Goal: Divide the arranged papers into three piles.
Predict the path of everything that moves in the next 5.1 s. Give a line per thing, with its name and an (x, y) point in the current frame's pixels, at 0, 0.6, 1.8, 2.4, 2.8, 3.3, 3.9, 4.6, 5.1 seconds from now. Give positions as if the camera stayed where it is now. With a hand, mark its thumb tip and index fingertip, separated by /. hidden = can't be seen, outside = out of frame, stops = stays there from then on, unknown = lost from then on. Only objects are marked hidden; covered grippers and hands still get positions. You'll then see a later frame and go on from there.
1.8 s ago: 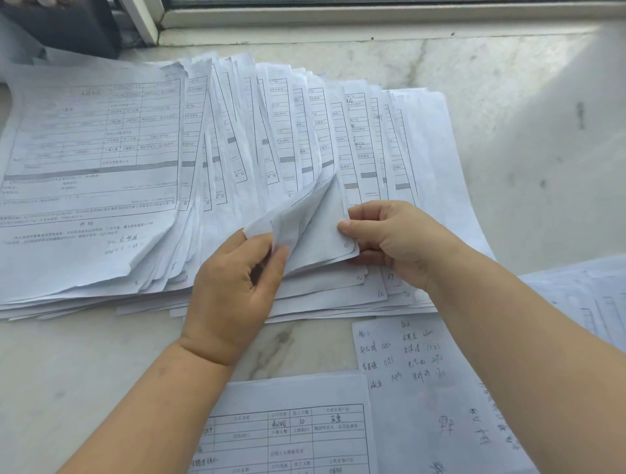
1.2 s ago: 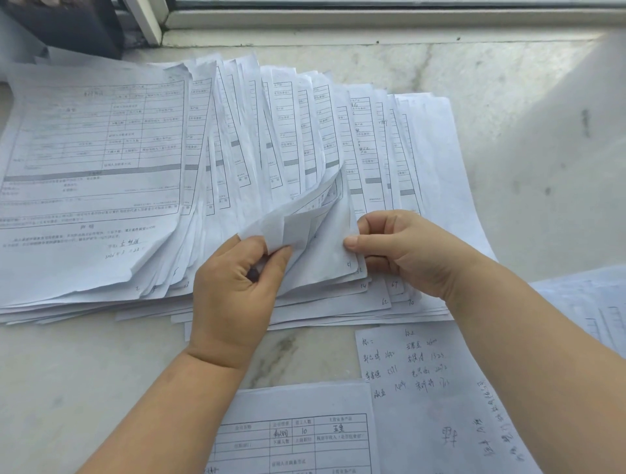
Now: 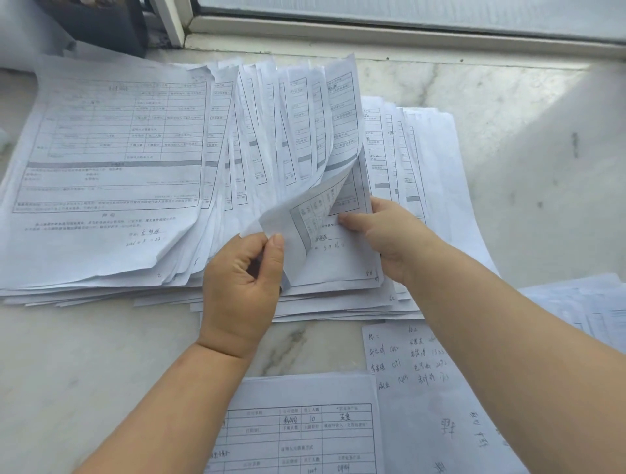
stapled set of printed forms: hidden hidden hidden hidden hidden (334, 221) (331, 221) (332, 215) (374, 156)
left hand: (276, 236)/(268, 279) (332, 272)/(321, 250) (301, 245)/(301, 269) (329, 260)/(320, 254) (313, 253)/(308, 266) (287, 235)/(288, 239) (287, 235)/(282, 230) (285, 235)/(281, 234) (287, 273)/(310, 239)
right hand: (337, 218)/(330, 210) (347, 235)/(333, 239) (353, 242)/(359, 253) (333, 231)/(347, 239) (349, 217)/(342, 221) (337, 200)/(334, 209) (332, 191)/(330, 205) (349, 197)/(352, 166) (383, 206)/(377, 211)

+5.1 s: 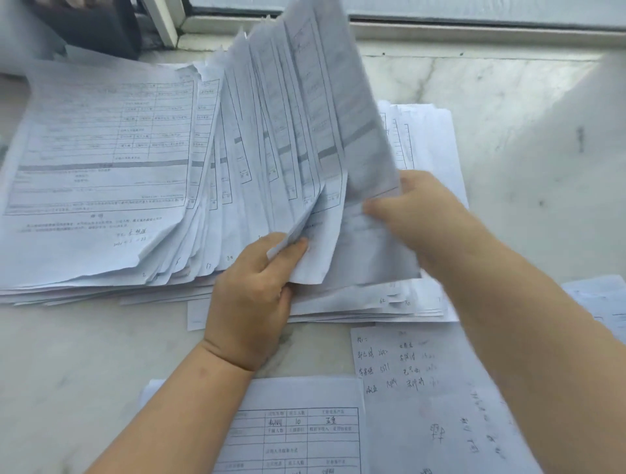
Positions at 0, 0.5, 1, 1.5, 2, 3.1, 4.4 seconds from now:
stapled set of printed forms: (362, 156) (494, 130) (401, 135) (389, 133) (322, 132) (307, 183) (332, 183)
left hand: (275, 275)/(299, 240) (305, 271)/(312, 259) (290, 252)/(284, 281) (289, 254)/(278, 282) (269, 262)/(285, 232) (217, 255)/(227, 200) (300, 269)/(297, 264)
right hand: (371, 207)/(366, 213) (470, 193)/(453, 157) (391, 200)/(381, 177) (383, 200)/(371, 177) (354, 207)/(351, 200) (348, 228)/(338, 226) (321, 256)/(325, 270)

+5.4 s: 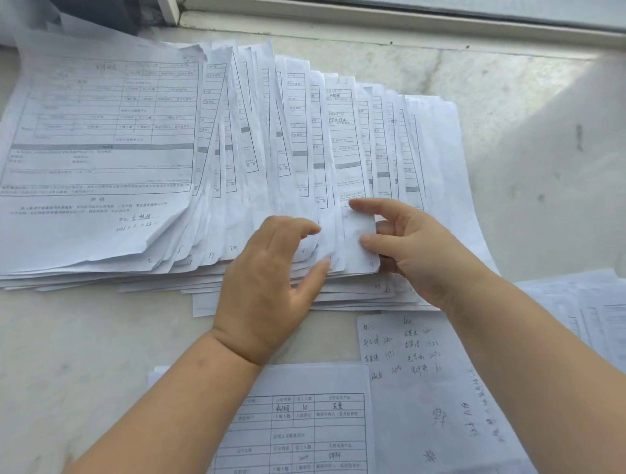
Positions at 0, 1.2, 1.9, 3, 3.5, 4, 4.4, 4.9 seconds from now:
stapled set of printed forms: (347, 171) (346, 150) (343, 145) (347, 156) (354, 179) (353, 220) hidden hidden
thin bundle of printed forms: (293, 425) (293, 425) (293, 425) (293, 425) (293, 425) (293, 425) (293, 425) (266, 428)
left hand: (324, 255)/(317, 226) (330, 259)/(315, 227) (311, 236)/(307, 216) (326, 254)/(314, 228) (297, 258)/(333, 249) (279, 310)/(348, 265) outside outside
right hand: (358, 239)/(343, 205) (333, 212)/(351, 169) (335, 210)/(352, 178) (354, 213)/(356, 175) (384, 292)/(356, 286) (434, 345)/(424, 274) outside outside

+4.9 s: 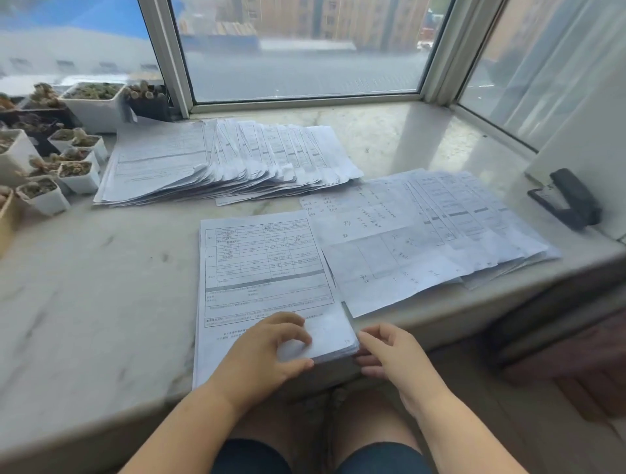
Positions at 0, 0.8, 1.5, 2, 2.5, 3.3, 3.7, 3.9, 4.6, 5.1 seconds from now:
thin bundle of printed forms: (266, 288) (270, 287) (270, 287) (269, 280) (269, 275) (440, 292) (440, 298) (445, 297) (435, 291) (429, 285)
bundle of printed forms with tables: hidden hidden hidden hidden hidden (273, 277) (271, 276) (268, 280) (263, 288) (243, 287)
left hand: (314, 362)/(313, 348) (311, 348)/(289, 363) (304, 336)/(301, 341) (274, 313)/(260, 297) (322, 325)/(316, 280) (344, 322)/(374, 337) (333, 342)/(338, 345) (326, 335)/(341, 340) (327, 327)/(322, 340) (327, 354)/(319, 338)
right hand: (357, 336)/(354, 339) (339, 319)/(336, 328) (345, 318)/(336, 325) (371, 295)/(363, 296) (288, 317)/(291, 306) (485, 336)/(491, 325) (482, 337)/(488, 323) (469, 333)/(484, 318) (464, 339)/(473, 319) (455, 329)/(468, 313)

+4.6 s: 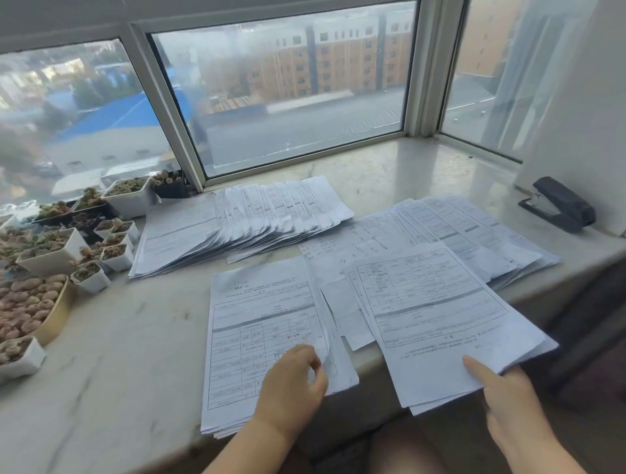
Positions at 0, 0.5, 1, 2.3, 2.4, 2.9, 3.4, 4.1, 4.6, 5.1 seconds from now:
thin bundle of printed forms: (440, 315) (429, 310) stops
bundle of printed forms with tables: (264, 332) (247, 334) (242, 329) (255, 328) (253, 330) (249, 324) (300, 325) (292, 282) (296, 339) (286, 348)
left hand: (326, 362)/(321, 375) (328, 388)/(321, 374) (300, 367)/(300, 379) (305, 375)/(304, 332) (317, 386)/(302, 330) (268, 355)/(264, 369) (316, 312)/(312, 292) (252, 302)/(257, 304) (300, 388)/(280, 329) (305, 408)/(317, 398)
right hand: (464, 359)/(469, 337) (450, 350)/(459, 333) (376, 430)/(373, 439) (332, 359)/(332, 363) (327, 353)/(326, 358) (339, 324)/(334, 320) (344, 357)/(328, 339) (379, 293)/(356, 297) (348, 364)/(339, 361) (368, 385)/(359, 390)

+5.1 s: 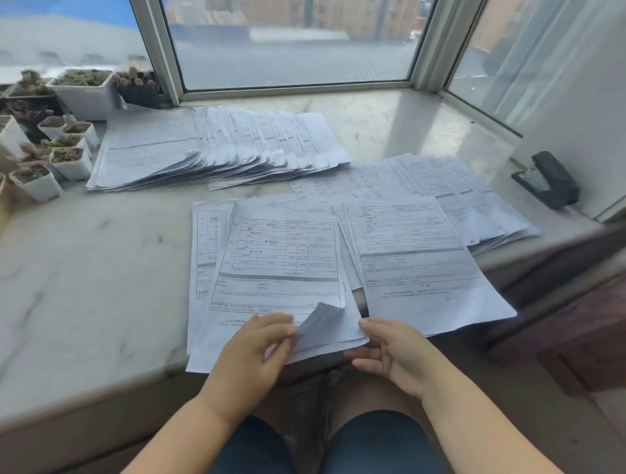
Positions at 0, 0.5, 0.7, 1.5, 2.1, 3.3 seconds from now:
bundle of printed forms with tables: (277, 281) (283, 277) (282, 277) (286, 274) (275, 242) (266, 279)
left hand: (297, 340)/(307, 332) (329, 352)/(322, 329) (315, 341)/(320, 331) (301, 327)/(317, 297) (254, 271)/(261, 268) (294, 338)/(291, 347)
right hand: (355, 325)/(345, 329) (355, 325)/(341, 331) (349, 341)/(339, 329) (402, 289)/(397, 291) (478, 279)/(472, 275) (347, 303)/(358, 330)

